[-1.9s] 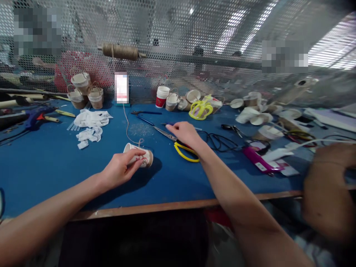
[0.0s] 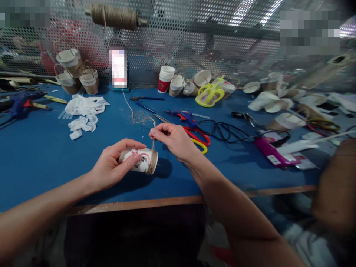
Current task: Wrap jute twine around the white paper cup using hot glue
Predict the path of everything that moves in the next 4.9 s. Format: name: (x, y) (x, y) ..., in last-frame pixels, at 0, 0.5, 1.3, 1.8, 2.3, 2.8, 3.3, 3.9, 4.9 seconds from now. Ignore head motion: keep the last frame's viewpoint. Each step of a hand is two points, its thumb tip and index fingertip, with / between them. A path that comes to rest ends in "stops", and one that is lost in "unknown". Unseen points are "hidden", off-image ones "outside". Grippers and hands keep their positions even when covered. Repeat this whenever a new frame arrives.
white paper cup with twine wrapping: (141, 160) (139, 158) (132, 147) (133, 144) (129, 142) (135, 150) (133, 149) (144, 162) (134, 147)
jute twine strand: (154, 137) (150, 135) (147, 126) (140, 128) (141, 126) (143, 129) (142, 133) (158, 135) (147, 132)
left hand: (141, 154)/(144, 149) (137, 158)/(143, 150) (132, 139)/(133, 135) (132, 138)/(133, 133) (133, 135)/(130, 123) (139, 149)/(141, 140) (138, 140)/(137, 137) (146, 164)/(152, 155) (139, 147)/(140, 140)
right hand: (149, 130)/(151, 137) (145, 135)/(147, 141) (149, 126)/(150, 137) (147, 131)/(150, 140) (143, 149)/(149, 150) (146, 142)/(148, 138) (149, 146)/(150, 138) (154, 124)/(155, 138) (148, 132)/(153, 144)

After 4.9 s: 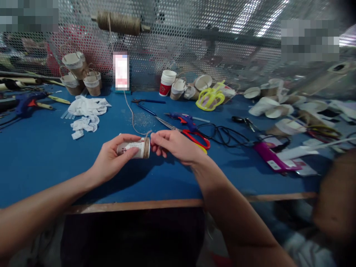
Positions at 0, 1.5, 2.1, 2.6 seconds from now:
white paper cup with twine wrapping: (135, 148) (139, 156) (139, 153) (139, 153)
jute twine strand: (147, 133) (132, 123) stops
left hand: (139, 148)/(140, 141) (141, 153)/(146, 151) (139, 151)/(144, 149) (139, 151)/(144, 148)
right hand: (149, 134)/(153, 146) (171, 111)/(168, 117) (182, 120)/(185, 115) (174, 132)/(173, 135)

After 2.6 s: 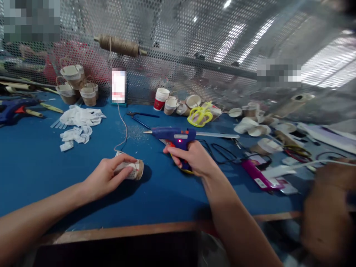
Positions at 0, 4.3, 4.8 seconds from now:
blue hot glue gun: (175, 137) hidden (172, 163)

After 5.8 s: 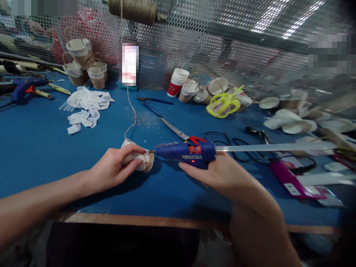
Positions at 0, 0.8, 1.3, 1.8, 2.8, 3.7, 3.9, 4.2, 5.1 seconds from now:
blue hot glue gun: (189, 153) (190, 157) (190, 160) (189, 160) (200, 113) (193, 120) stops
jute twine strand: (134, 124) (134, 124) (134, 124) (134, 124) (134, 124) (134, 124) (134, 124) (126, 123) (145, 126)
left hand: (139, 160)/(145, 153) (138, 158)/(143, 151) (139, 156)/(143, 150) (139, 154)/(142, 150) (137, 155)/(143, 148) (139, 152)/(144, 147) (141, 158)/(147, 151) (141, 163)/(146, 154) (140, 159)/(142, 140)

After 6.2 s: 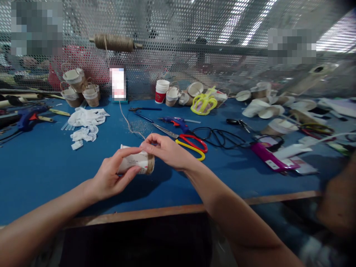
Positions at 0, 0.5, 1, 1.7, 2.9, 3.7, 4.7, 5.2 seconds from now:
white paper cup with twine wrapping: (138, 161) (137, 158) (133, 155) (132, 152) (130, 152) (137, 159) (134, 156) (134, 155)
blue hot glue gun: (178, 122) (178, 122) (178, 122) (178, 122) (178, 122) (177, 122) (173, 144) (174, 148)
jute twine strand: (138, 133) (131, 138) (131, 133) (130, 133) (123, 133) stops
left hand: (136, 166)/(141, 150) (135, 167)/(143, 153) (140, 158)/(136, 137) (137, 158)/(136, 141) (131, 146)/(134, 144) (137, 158)/(142, 155) (135, 153)/(137, 149) (135, 153)/(136, 149)
right hand: (140, 145)/(144, 148) (139, 144)/(141, 152) (138, 145)/(143, 146) (143, 149)/(148, 146) (142, 149)/(145, 151) (174, 125)/(178, 122) (166, 154)/(177, 161) (168, 158)/(172, 161)

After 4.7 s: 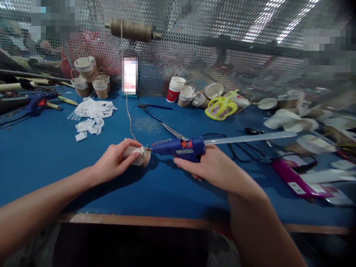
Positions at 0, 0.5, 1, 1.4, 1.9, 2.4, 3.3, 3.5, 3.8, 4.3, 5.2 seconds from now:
blue hot glue gun: (182, 148) (182, 153) (182, 155) (182, 155) (180, 150) (182, 150) (183, 153) (183, 154) (182, 156) (181, 150) (178, 148)
right hand: (174, 159)/(185, 169) (175, 163)/(180, 167) (175, 164)/(178, 169) (176, 163)/(178, 169) (176, 157)/(184, 166) (178, 159)/(191, 171) (179, 159)/(181, 168) (180, 161)/(179, 169) (179, 163)/(180, 169) (177, 157)/(180, 165) (175, 158)/(188, 167)

